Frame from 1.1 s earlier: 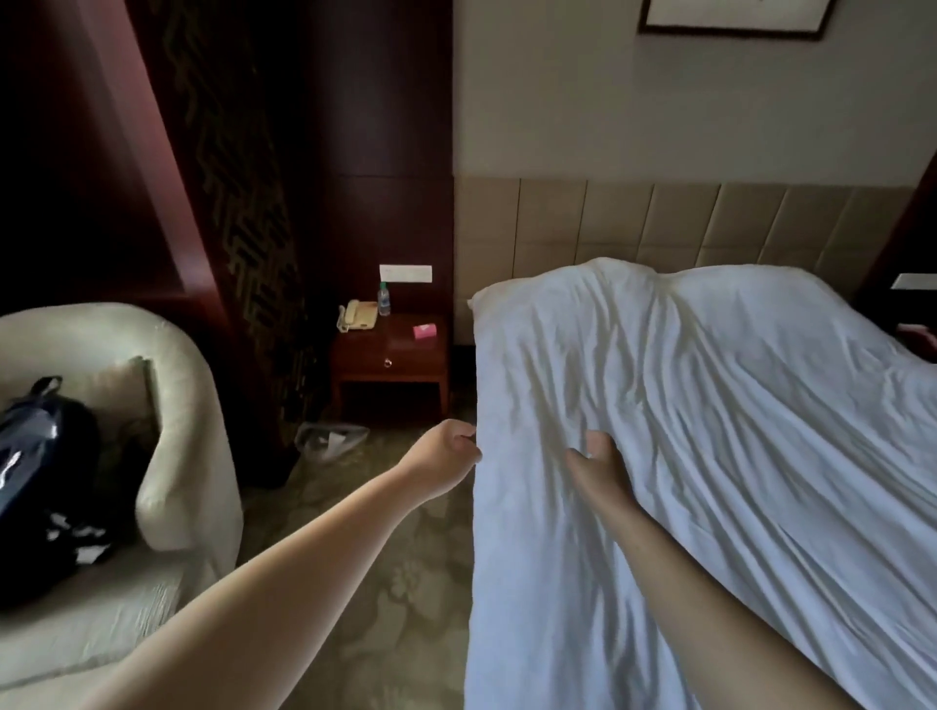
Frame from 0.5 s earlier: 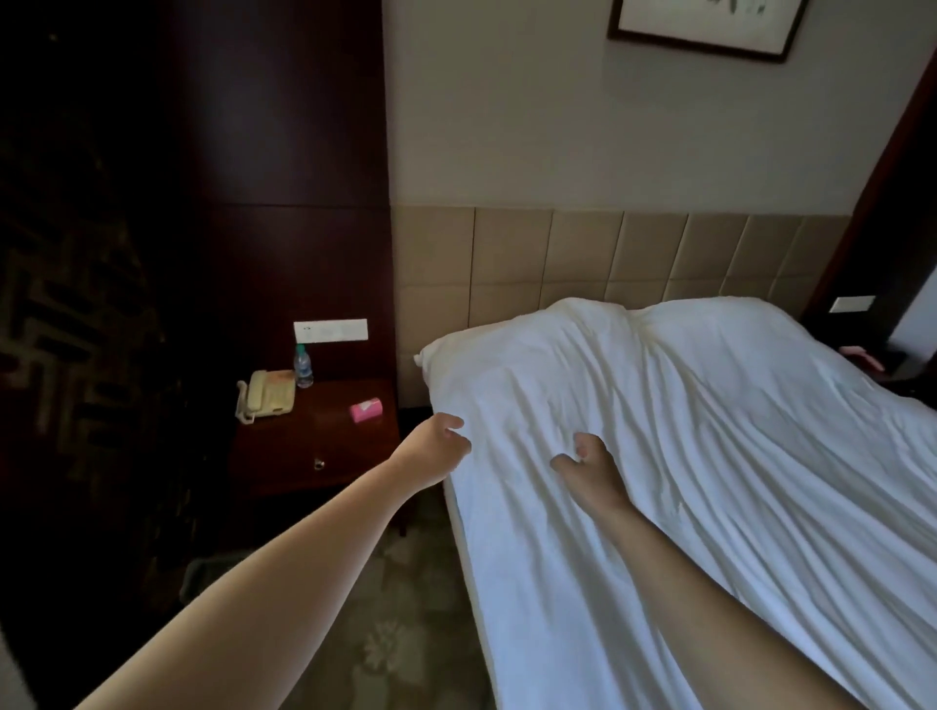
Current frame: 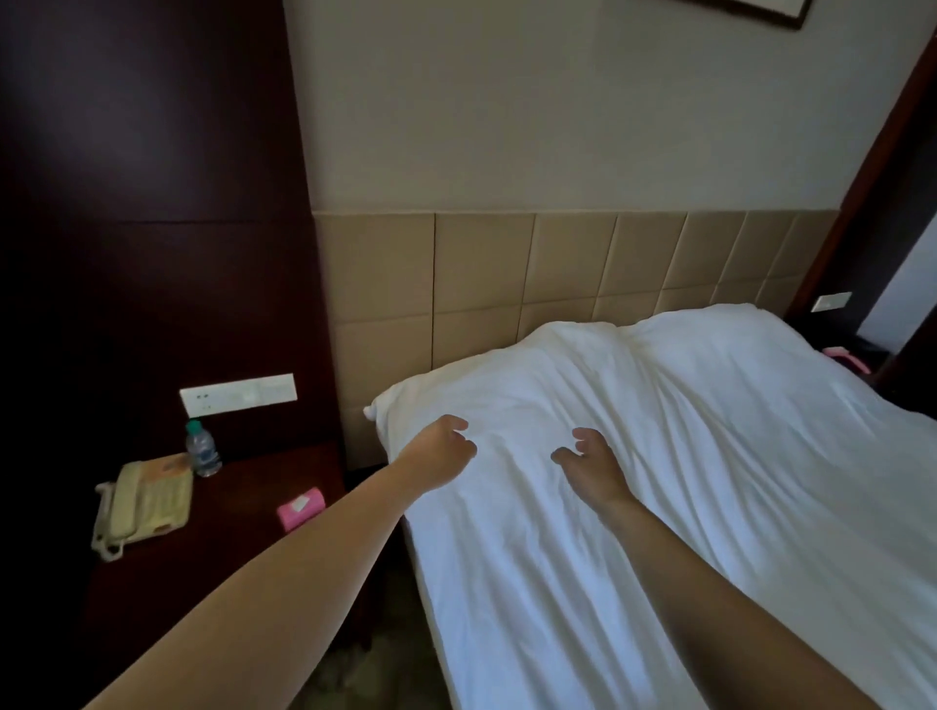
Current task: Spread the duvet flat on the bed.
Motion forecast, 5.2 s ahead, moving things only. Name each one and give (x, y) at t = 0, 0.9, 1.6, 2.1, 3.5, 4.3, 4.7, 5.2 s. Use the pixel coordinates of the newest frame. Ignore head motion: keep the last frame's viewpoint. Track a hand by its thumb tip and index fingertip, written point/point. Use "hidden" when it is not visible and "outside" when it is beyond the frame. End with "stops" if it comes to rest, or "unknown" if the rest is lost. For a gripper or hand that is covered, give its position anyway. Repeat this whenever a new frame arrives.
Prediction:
white duvet: (747, 527) (747, 527) (612, 385) (613, 360) (552, 357) (663, 453) stops
left hand: (469, 440)/(467, 423) (493, 330)/(494, 329) (494, 371)/(486, 368) (515, 300)/(514, 297) (412, 351)/(411, 348) (471, 394)/(475, 391) (459, 565)/(466, 554) (434, 671)/(439, 662)
right hand: (558, 451)/(573, 427) (523, 329)/(539, 328) (523, 363)/(524, 368) (551, 299)/(548, 308) (466, 363)/(469, 364) (519, 432)/(536, 425) (505, 647)/(529, 630) outside/(497, 709)

